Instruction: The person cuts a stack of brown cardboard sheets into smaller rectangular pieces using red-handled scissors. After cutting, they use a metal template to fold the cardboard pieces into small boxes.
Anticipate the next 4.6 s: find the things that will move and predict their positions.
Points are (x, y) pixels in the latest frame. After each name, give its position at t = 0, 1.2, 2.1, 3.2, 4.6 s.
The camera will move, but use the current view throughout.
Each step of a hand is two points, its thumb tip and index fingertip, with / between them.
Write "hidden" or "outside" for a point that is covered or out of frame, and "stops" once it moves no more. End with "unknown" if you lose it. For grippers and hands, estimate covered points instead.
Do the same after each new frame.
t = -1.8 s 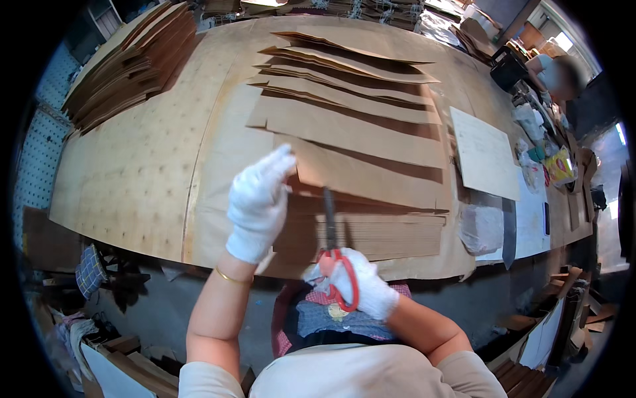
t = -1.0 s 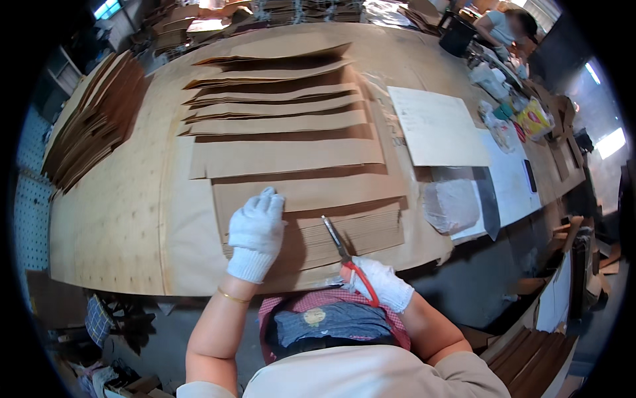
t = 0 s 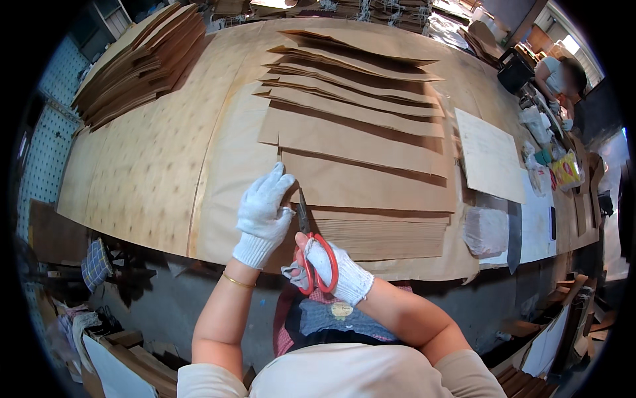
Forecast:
red-handled scissors: (309, 237) (428, 250) (308, 235) (388, 265) (370, 259)
brown paper sheet: (363, 187) (353, 148) (353, 148) (353, 148) hidden
brown paper sheet: hidden (363, 187) (361, 187) (359, 135) (359, 135)
brown paper sheet: hidden hidden hidden (368, 185) (357, 162)
left hand: (285, 201)/(289, 178) (325, 210)/(337, 187) (283, 203)/(288, 179) (329, 215)/(341, 191) (268, 132)/(273, 105)
right hand: (295, 232)/(297, 256) (420, 249)/(412, 265) (293, 232)/(296, 255) (380, 269)/(379, 279) (362, 259)/(359, 283)

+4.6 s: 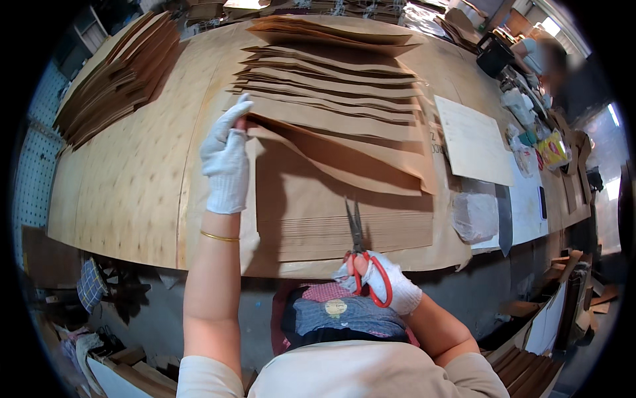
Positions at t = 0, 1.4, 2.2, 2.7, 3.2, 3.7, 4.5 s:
red-handled scissors: (359, 253) (366, 257) (367, 257) (367, 246) (412, 239) (316, 249) (366, 252)
brown paper sheet: (333, 197) (333, 197) (339, 38) (338, 44) stops
brown paper sheet: hidden hidden (333, 148) (350, 140) (364, 135) (341, 90) (341, 90)
left hand: (245, 133)/(248, 105) (264, 215)/(264, 183) outside (328, 221)/(330, 190) (316, 214)/(325, 189) (270, 212)/(272, 181) (312, 214)/(315, 188)
right hand: (351, 254)/(351, 278) (361, 254)/(361, 275) (363, 262)/(359, 288) (371, 239)/(361, 272) (403, 235)/(398, 255) (308, 250)/(311, 271) (375, 239)/(361, 274)

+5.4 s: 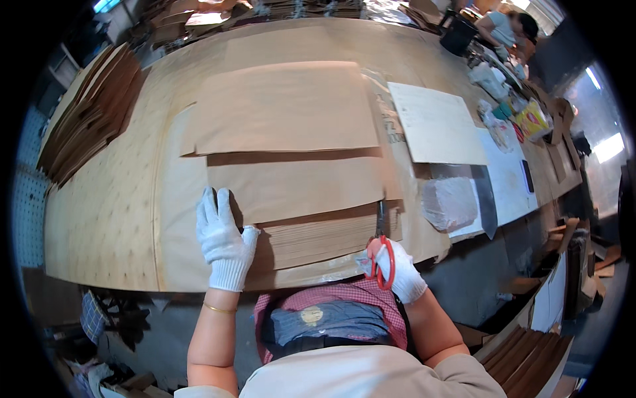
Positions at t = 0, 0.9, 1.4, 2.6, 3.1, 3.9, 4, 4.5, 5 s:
red-handled scissors: (382, 239) (322, 263) (335, 257) (267, 262) (336, 258) (386, 238) (389, 240) (255, 258) (327, 262)
brown paper sheet: (296, 185) (280, 140) (280, 122) (280, 122) (280, 122) (280, 122) (280, 122) (280, 122) hidden
brown paper sheet: hidden (305, 189) (305, 189) (306, 184) (290, 151) (290, 151) (290, 151) (290, 151) hidden
brown paper sheet: hidden hidden hidden hidden (305, 196) (305, 196) (305, 196) (305, 195) (282, 48)
left hand: (234, 224)/(224, 192) (182, 150)/(179, 129) (283, 222)/(282, 199) (222, 229)/(229, 202) (234, 206)/(237, 182) (268, 226)/(268, 196) (245, 225)/(235, 191) (227, 232)/(228, 203) (140, 36)/(149, 24)
right hand: (367, 240)/(365, 257) (310, 270)/(317, 292) (329, 258)/(332, 279) (252, 273)/(263, 284) (341, 249)/(333, 282) (375, 235)/(374, 252) (379, 237)/(374, 253) (241, 261)/(251, 276) (330, 263)/(323, 291)

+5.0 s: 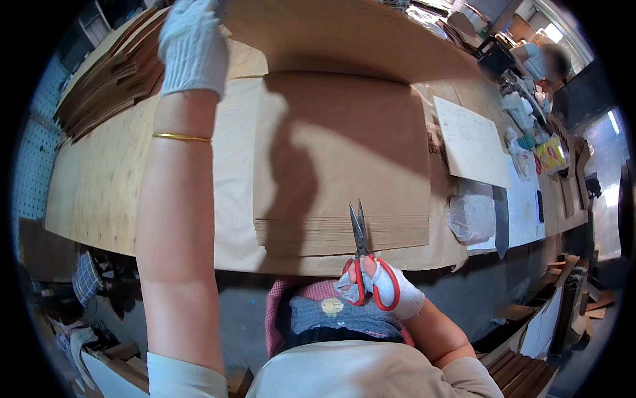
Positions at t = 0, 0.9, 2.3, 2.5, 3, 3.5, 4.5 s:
red-handled scissors: (363, 254) (367, 246) (322, 257) (356, 256) (361, 255) (413, 242) (295, 243)
brown paper sheet: (343, 149) (352, 138) (342, 138) (328, 119) (336, 114) stops
left hand: outside (320, 216)/(329, 192) (263, 180)/(268, 150) (223, 132)/(220, 112) (317, 216)/(325, 193) (299, 214)/(304, 183) (260, 208)/(271, 185)
right hand: (367, 255)/(354, 283) (364, 241)/(357, 269) (300, 271)/(304, 278) (355, 254)/(345, 281) (351, 266)/(357, 279) (401, 241)/(400, 257) (284, 249)/(287, 266)

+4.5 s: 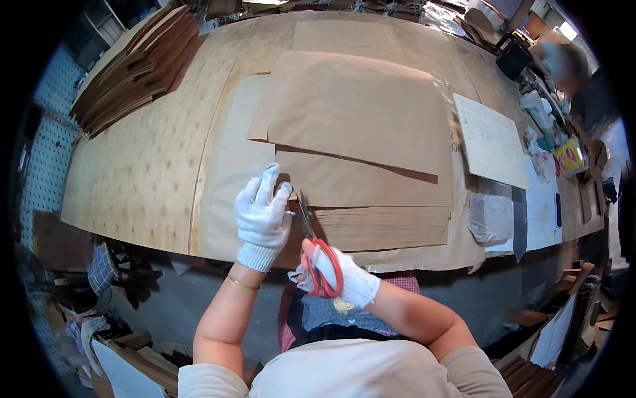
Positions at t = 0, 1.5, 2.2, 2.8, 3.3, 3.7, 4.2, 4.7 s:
red-handled scissors: (311, 239) (427, 241) (332, 251) (382, 243) (382, 244) (428, 243) (379, 251) (316, 250)
brown paper sheet: (358, 186) (345, 45) (345, 45) hidden hidden hidden hidden hidden
brown paper sheet: hidden (358, 137) (358, 134) (352, 99) stops
left hand: (277, 204)/(288, 180) (288, 202)/(284, 170) (288, 183)/(289, 159) (343, 214)/(346, 189) (342, 215)/(347, 191) (333, 214)/(343, 191) (283, 211)/(276, 176) (279, 203)/(287, 176)
right hand: (300, 244)/(303, 262) (420, 238)/(412, 258) (306, 267)/(317, 280) (384, 239)/(378, 269) (380, 241)/(372, 266) (420, 241)/(413, 259) (378, 255)/(378, 276) (299, 258)/(305, 273)

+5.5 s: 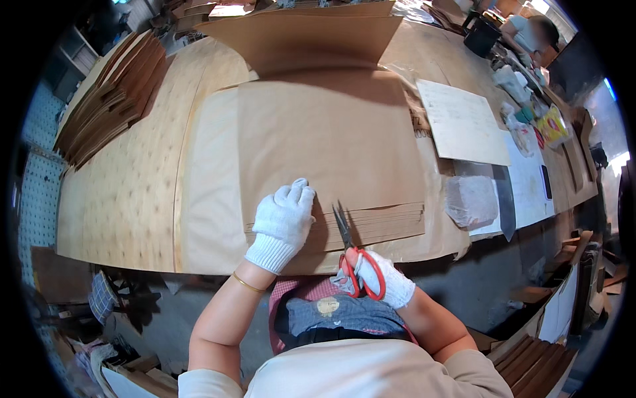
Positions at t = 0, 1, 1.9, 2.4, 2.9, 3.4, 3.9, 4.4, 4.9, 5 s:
red-handled scissors: (351, 248) (360, 252) (405, 235) (279, 246) (329, 256) (347, 246) (403, 234) (295, 250) (321, 260) (344, 254)
brown paper sheet: (328, 139) (328, 139) (328, 139) (328, 139) (307, 59) (305, 42) (305, 42) (305, 42) (305, 42) hidden
brown paper sheet: hidden hidden hidden hidden (308, 152) (323, 140) (330, 132) (320, 140) (325, 120) (311, 45)
left hand: (312, 215)/(309, 191) (308, 220)/(309, 192) (295, 216)/(300, 188) (249, 220)/(249, 192) (172, 48)/(186, 40) (305, 221)/(306, 193) (295, 219)/(303, 193) (252, 221)/(247, 189) (208, 107)/(211, 95) (162, 35)/(169, 26)
right hand: (344, 248)/(343, 269) (361, 247)/(356, 279) (389, 237)/(393, 252) (267, 248)/(277, 270) (324, 266)/(324, 284) (347, 242)/(344, 274) (392, 234)/(391, 252) (289, 250)/(295, 274) (319, 271)/(314, 289) (348, 253)/(335, 283)

